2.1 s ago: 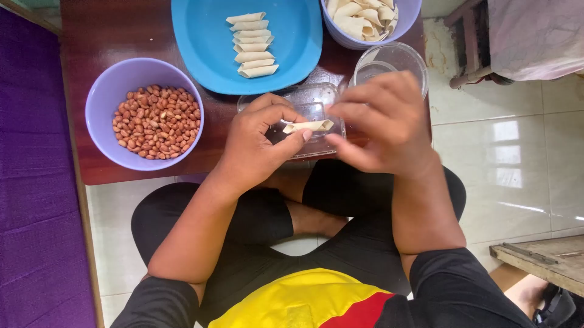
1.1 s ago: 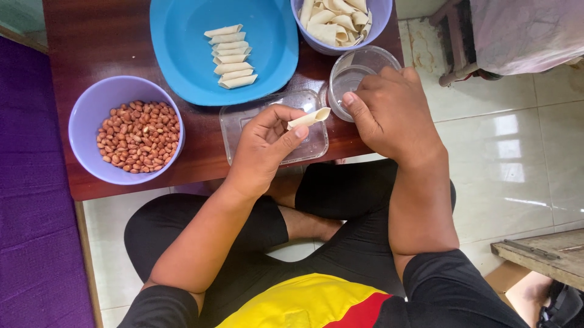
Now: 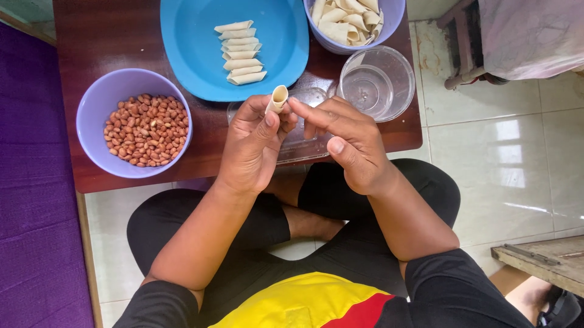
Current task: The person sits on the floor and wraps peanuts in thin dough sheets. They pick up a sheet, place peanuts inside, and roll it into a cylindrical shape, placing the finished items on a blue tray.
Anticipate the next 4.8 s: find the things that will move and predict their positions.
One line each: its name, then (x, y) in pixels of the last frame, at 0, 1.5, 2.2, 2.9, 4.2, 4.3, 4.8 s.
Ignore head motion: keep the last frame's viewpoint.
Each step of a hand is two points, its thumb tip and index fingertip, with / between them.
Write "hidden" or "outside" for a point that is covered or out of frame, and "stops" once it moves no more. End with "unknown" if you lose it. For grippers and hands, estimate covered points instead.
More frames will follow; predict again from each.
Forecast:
rolled dough tube: (276, 100) (283, 109) (281, 107) (299, 124) (307, 141) (307, 142) (309, 162)
left hand: (272, 120)/(277, 106) (281, 122)/(279, 106) (277, 120)/(279, 106) (293, 133)/(296, 117) (299, 144)/(303, 156) (300, 147)/(304, 156) (307, 172)/(305, 174)
right hand: (326, 143)/(293, 104) (336, 141)/(288, 121) (328, 133)/(287, 116) (296, 142)/(319, 122) (295, 157)/(310, 111) (297, 159)/(309, 108) (300, 180)/(302, 108)

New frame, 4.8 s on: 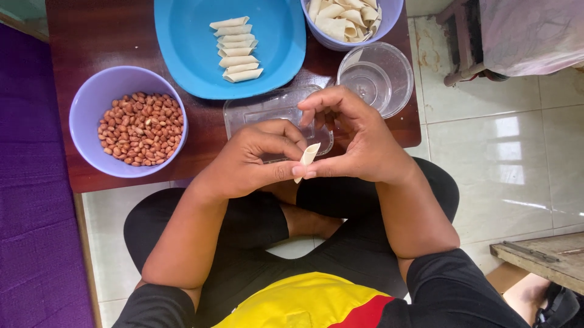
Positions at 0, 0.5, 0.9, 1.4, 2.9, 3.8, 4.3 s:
rolled dough tube: (308, 160) (294, 144) (297, 143) (297, 138) (295, 118) (326, 99) (346, 102)
left hand: (305, 171)/(303, 173) (292, 150)/(294, 158) (296, 147)/(305, 153) (299, 144)/(302, 138) (292, 120)/(293, 128) (323, 100)/(321, 114) (349, 107)/(342, 119)
right hand: (298, 178)/(300, 106) (296, 157)/(308, 86) (299, 149)/(316, 83) (300, 141)/(318, 82) (309, 183)/(301, 116) (350, 172)/(344, 117) (388, 148)/(388, 96)

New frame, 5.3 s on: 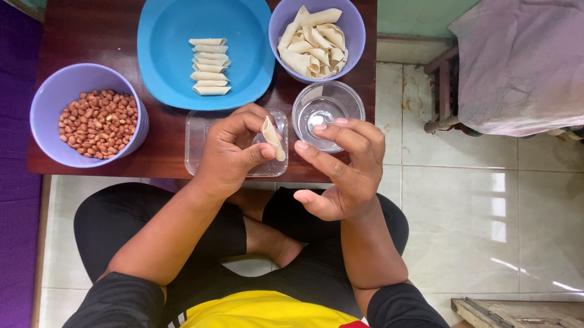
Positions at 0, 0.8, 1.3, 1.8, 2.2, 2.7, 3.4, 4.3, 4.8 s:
left hand: (276, 151)/(273, 144) (273, 147)/(275, 147) (272, 141)/(280, 146) (270, 136)/(287, 139) (277, 144)/(284, 148) (272, 142)/(280, 144) (274, 153)/(266, 143) stops
right hand: (289, 203)/(294, 145) (283, 201)/(288, 144) (283, 200)/(288, 144) (283, 197)/(294, 137) (290, 180)/(313, 118) (266, 195)/(305, 121) (271, 190)/(286, 133) (263, 212)/(289, 128) (258, 214)/(272, 128)

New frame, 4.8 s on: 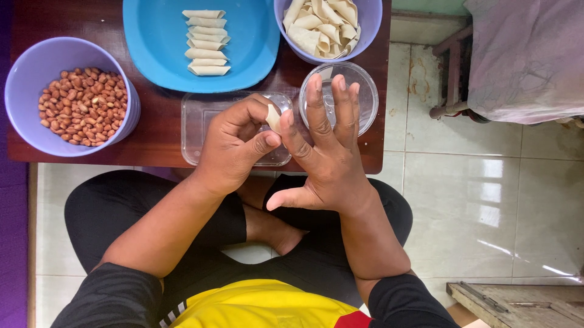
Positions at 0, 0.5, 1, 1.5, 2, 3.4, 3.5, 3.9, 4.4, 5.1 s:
rolled dough tube: (275, 121) (278, 125) (283, 126) (281, 122) (279, 118) hidden hidden (230, 153) (225, 127) (194, 43)
left hand: (279, 140)/(274, 128) (280, 138)/(279, 131) (280, 137)/(283, 131) (278, 131)/(283, 128) (275, 125)/(282, 124) (236, 168)/(237, 165) (233, 167)/(234, 166) (191, 114)/(206, 98) (188, 107)/(166, 26) (181, 80)/outside
right hand: (261, 206)/(277, 113) (260, 202)/(284, 106) (263, 198)/(299, 101) (269, 207)/(322, 118) (266, 220)/(306, 124) (247, 163)/(227, 168) (246, 163)/(228, 164) (237, 154)/(236, 127) (233, 130)/(241, 95) (212, 52)/(210, 1)

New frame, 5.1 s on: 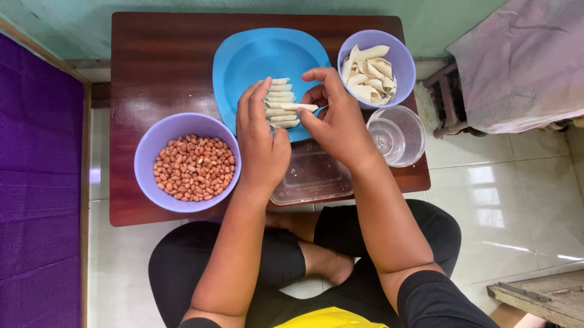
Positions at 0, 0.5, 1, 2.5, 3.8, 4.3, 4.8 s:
rolled dough tube: (294, 107) (281, 73) (278, 66) (276, 68) (274, 59) stops
left hand: (275, 134)/(271, 78) (271, 117)/(256, 65) (273, 108)/(260, 57) (275, 101)/(256, 58) (277, 98)/(258, 52) (297, 128)/(283, 77) (242, 201)/(238, 139)
right hand: (302, 111)/(305, 78) (289, 80)/(289, 44) (283, 71)/(280, 41) (289, 60)/(272, 55) (288, 62)/(278, 39) (313, 104)/(304, 63) (320, 181)/(322, 131)

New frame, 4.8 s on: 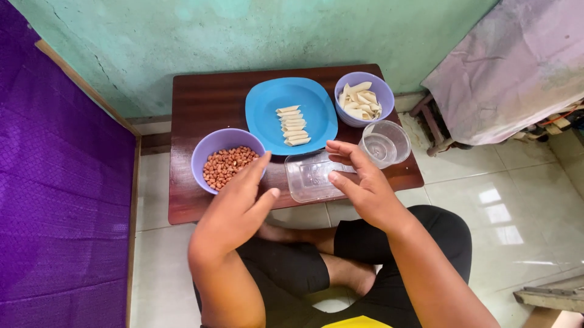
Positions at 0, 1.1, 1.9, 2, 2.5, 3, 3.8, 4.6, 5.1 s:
handful of peanuts: hidden (226, 158) (226, 158) (226, 158) (232, 170) (241, 175) (236, 170) (228, 164) (223, 161)
left hand: (275, 195)/(269, 153) (237, 179)/(216, 137) (241, 184)/(226, 149) (239, 184)/(226, 150) (239, 184)/(234, 162) (249, 188)/(242, 169) (252, 183)/(242, 164) (248, 178)/(243, 159) (241, 176)/(241, 159)
right hand: (331, 176)/(327, 142) (252, 171)/(237, 132) (252, 180)/(237, 148) (254, 179)/(240, 149) (252, 192)/(250, 159) (259, 191)/(258, 164) (259, 178)/(253, 167) (254, 171)/(252, 167) (253, 174)/(251, 165)

